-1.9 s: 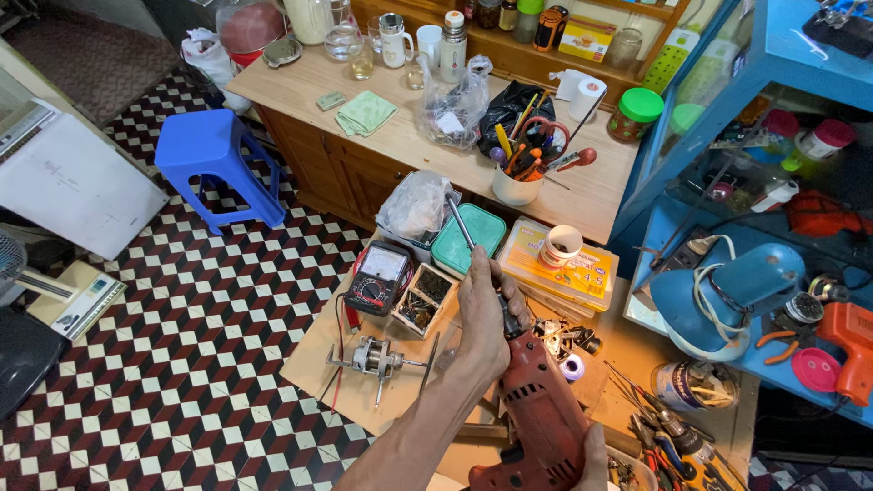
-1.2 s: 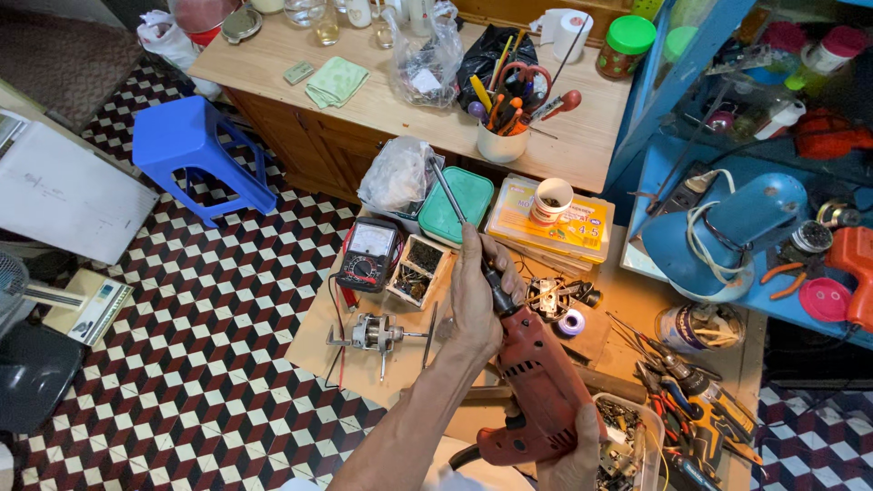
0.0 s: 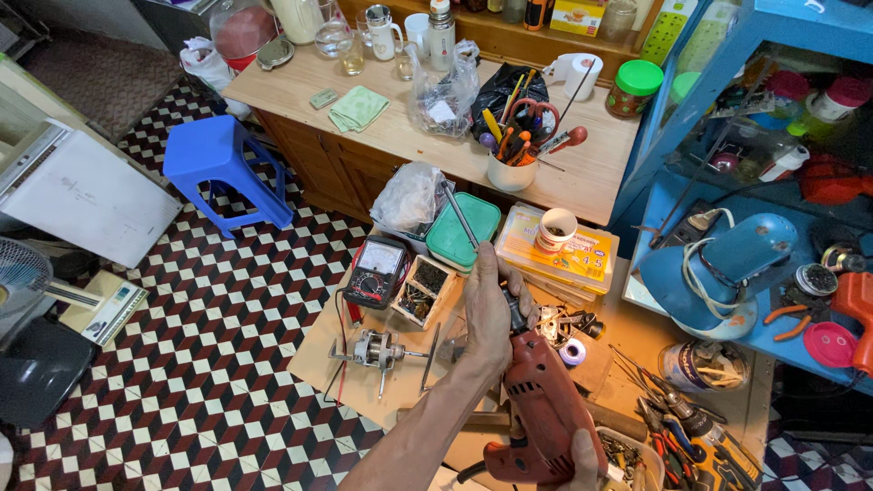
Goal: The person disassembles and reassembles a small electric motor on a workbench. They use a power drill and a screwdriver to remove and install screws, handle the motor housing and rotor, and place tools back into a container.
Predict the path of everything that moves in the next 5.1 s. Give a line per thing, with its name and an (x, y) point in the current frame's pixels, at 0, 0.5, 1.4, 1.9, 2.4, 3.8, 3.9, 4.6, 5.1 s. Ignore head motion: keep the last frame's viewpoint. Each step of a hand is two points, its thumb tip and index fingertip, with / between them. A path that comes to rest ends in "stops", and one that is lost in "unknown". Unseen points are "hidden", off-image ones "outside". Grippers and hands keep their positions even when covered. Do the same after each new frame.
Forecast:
red power drill: (540, 394) (543, 398) (578, 400) (610, 414) outside outside stops
left hand: (480, 247)/(503, 276) (492, 247)/(510, 282) (518, 274)/(557, 275) (549, 288)/(572, 292) (664, 447)/(661, 440) (466, 304)/(480, 321) (465, 298)/(478, 314) (506, 179)/(491, 176) (503, 173)/(503, 177)
right hand: (622, 424)/(581, 385) (594, 407)/(564, 376) (635, 437)/(592, 396) (661, 454)/(614, 408) outside unknown

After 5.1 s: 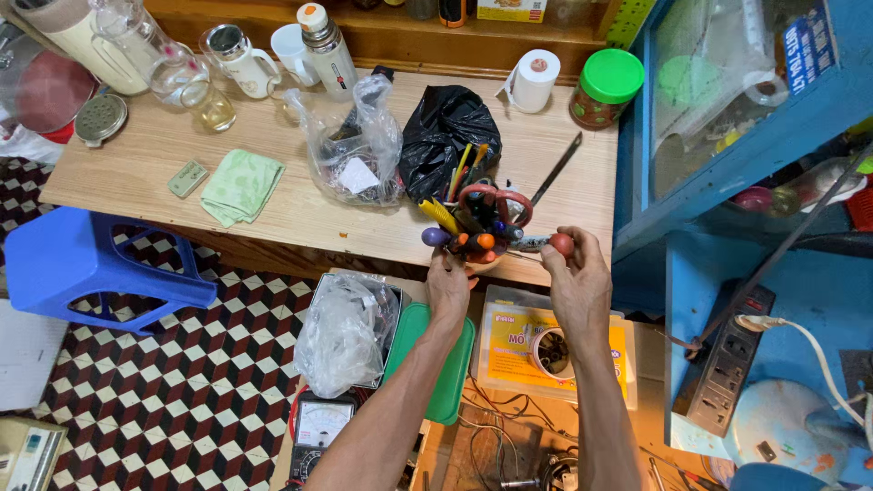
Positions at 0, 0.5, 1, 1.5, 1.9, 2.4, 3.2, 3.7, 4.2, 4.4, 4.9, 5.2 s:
white cup full of tools: (476, 243) (496, 226) (509, 212) (513, 214) (504, 202) (509, 198) (520, 221) stops
thin metal rod tool: (554, 172) (554, 172) (554, 172) (572, 214) (567, 226) (586, 217) outside outside outside outside outside outside
left hand: (455, 246)/(456, 239) (458, 207)/(465, 197) (444, 189)/(443, 172) (498, 238)/(484, 227) (465, 207)/(475, 211) (464, 201)/(468, 195) (531, 447)/(537, 412) outside outside outside outside outside
right hand: (547, 248)/(558, 232) (471, 273)/(496, 254) (485, 258)/(501, 236) (575, 206)/(570, 201) (541, 236)/(544, 226) (578, 232)/(582, 226) outside outside outside outside outside outside

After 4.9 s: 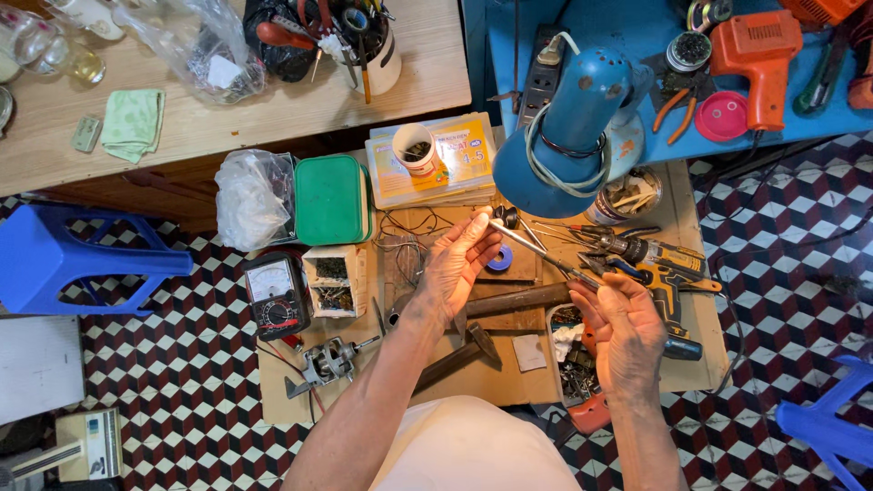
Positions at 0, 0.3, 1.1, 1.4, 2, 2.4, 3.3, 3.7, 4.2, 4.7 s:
thin metal rod tool: (546, 255) (529, 258) (450, 283) (476, 295) (513, 319) (511, 316) (509, 323) (470, 281) (454, 278) (461, 293)
left hand: (479, 222)/(487, 213) (462, 225)/(472, 218) (422, 235)/(434, 238) (360, 261)/(369, 255) (461, 265)/(445, 230) (433, 248)/(436, 236) (458, 275)/(439, 213) (460, 281)/(445, 224) (456, 283)/(448, 228) (461, 294)/(459, 234)
right hand: (606, 289)/(608, 277) (583, 291)/(592, 274) (485, 312)/(486, 291) (502, 326)/(495, 316) (528, 354)/(520, 344) (526, 351)/(519, 342) (515, 349)/(517, 336) (483, 299)/(490, 285) (471, 289)/(472, 275) (502, 299)/(497, 286)

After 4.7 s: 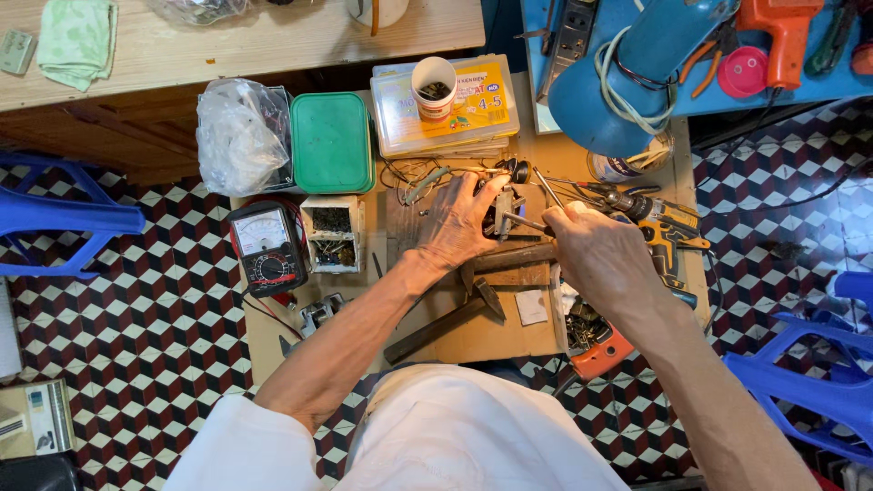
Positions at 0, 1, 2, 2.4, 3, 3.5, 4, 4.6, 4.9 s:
thin metal rod tool: (537, 228) (552, 234) (621, 223) (557, 248) stops
electric motor housing: (494, 209) (484, 224) (458, 194) (467, 200) (474, 203) (478, 205) (479, 209) stops
left hand: (497, 240)/(504, 175) (494, 252)/(497, 189) (467, 190)/(445, 164) (430, 168)/(467, 175) (439, 173)/(477, 182) (445, 173)/(477, 183) (448, 174)/(480, 185) stops
right hand: (563, 239)/(559, 225) (589, 250)/(591, 235) (678, 279)/(669, 256) (617, 291)/(608, 274) (609, 282)/(601, 262) (597, 279)/(596, 260) (584, 268)/(585, 259) (587, 266)/(596, 276) (590, 267)/(597, 287)

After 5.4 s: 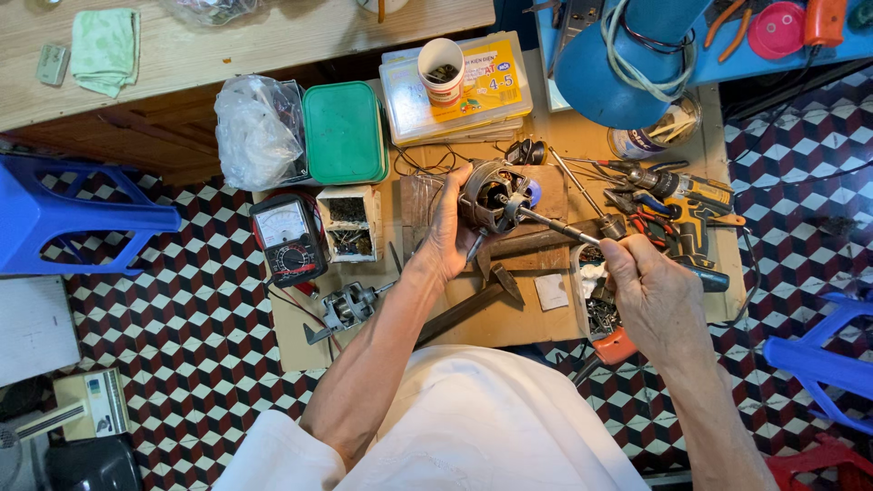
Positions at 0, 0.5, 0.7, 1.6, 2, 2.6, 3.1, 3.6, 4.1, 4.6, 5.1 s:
thin metal rod tool: (570, 230) (570, 233) (565, 232) (574, 197) (576, 163) (589, 148) (580, 165) (579, 165) (566, 162) stops
electric motor housing: (492, 196) (496, 201) (498, 201) (497, 191) (498, 178) (505, 163) (507, 158) (503, 156) (493, 153) stops
left hand: (462, 165)/(493, 175) (466, 169)/(494, 179) (467, 172)/(496, 181) (475, 163)/(496, 176) (477, 144)/(500, 159) (487, 138)/(502, 150) (500, 154)/(499, 160) (493, 152)/(494, 158) (485, 148)/(488, 155) (480, 146)/(482, 153) (480, 144)/(481, 150)
right hand: (610, 247)/(614, 276) (602, 250)/(607, 274) (601, 243)/(607, 278) (611, 190)/(597, 213) (605, 153)/(601, 146) (610, 148)/(603, 142) (607, 164)/(597, 170) (613, 158)/(594, 183) (592, 157)/(577, 175) (588, 154)/(581, 183) (594, 159)/(576, 182)

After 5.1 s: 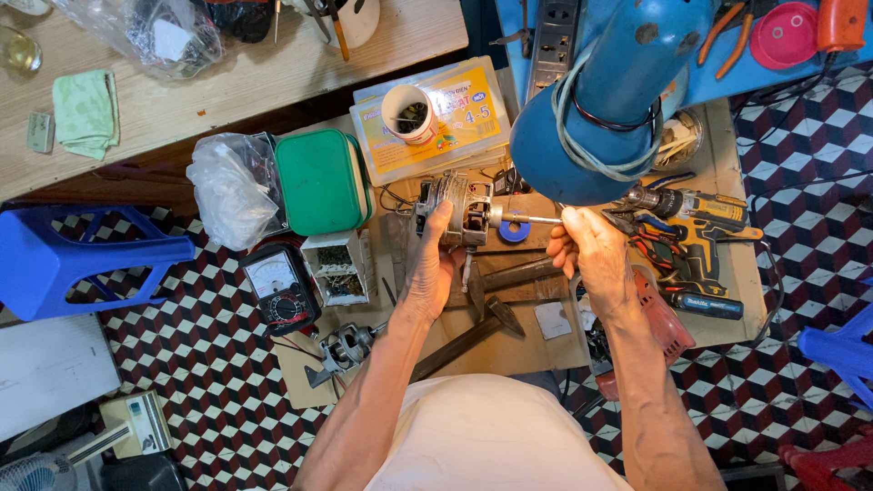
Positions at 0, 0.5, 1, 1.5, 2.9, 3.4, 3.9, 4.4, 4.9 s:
thin metal rod tool: (537, 220) (539, 223) (533, 224) (527, 232) (400, 307) (383, 263) (364, 285) stops
electric motor housing: (457, 211) (460, 208) (455, 209) (443, 207) (218, 290) (73, 447) (137, 419) (179, 393) (206, 398)
left hand: (443, 213)/(452, 203) (444, 210)/(446, 196) (438, 209)/(443, 197) (425, 203)/(432, 197) (167, 317)/(205, 278) outside/(65, 440) (162, 418)/(105, 424) (220, 384)/(146, 388) (259, 391)/(169, 384)
right hand: (573, 213)/(555, 233) (573, 217)/(557, 235) (569, 223)/(553, 239) (567, 239)/(558, 236) (486, 251)/(500, 263) (451, 234)/(463, 225) (455, 234)/(460, 217) (469, 309)/(474, 309) (437, 302)/(448, 296)

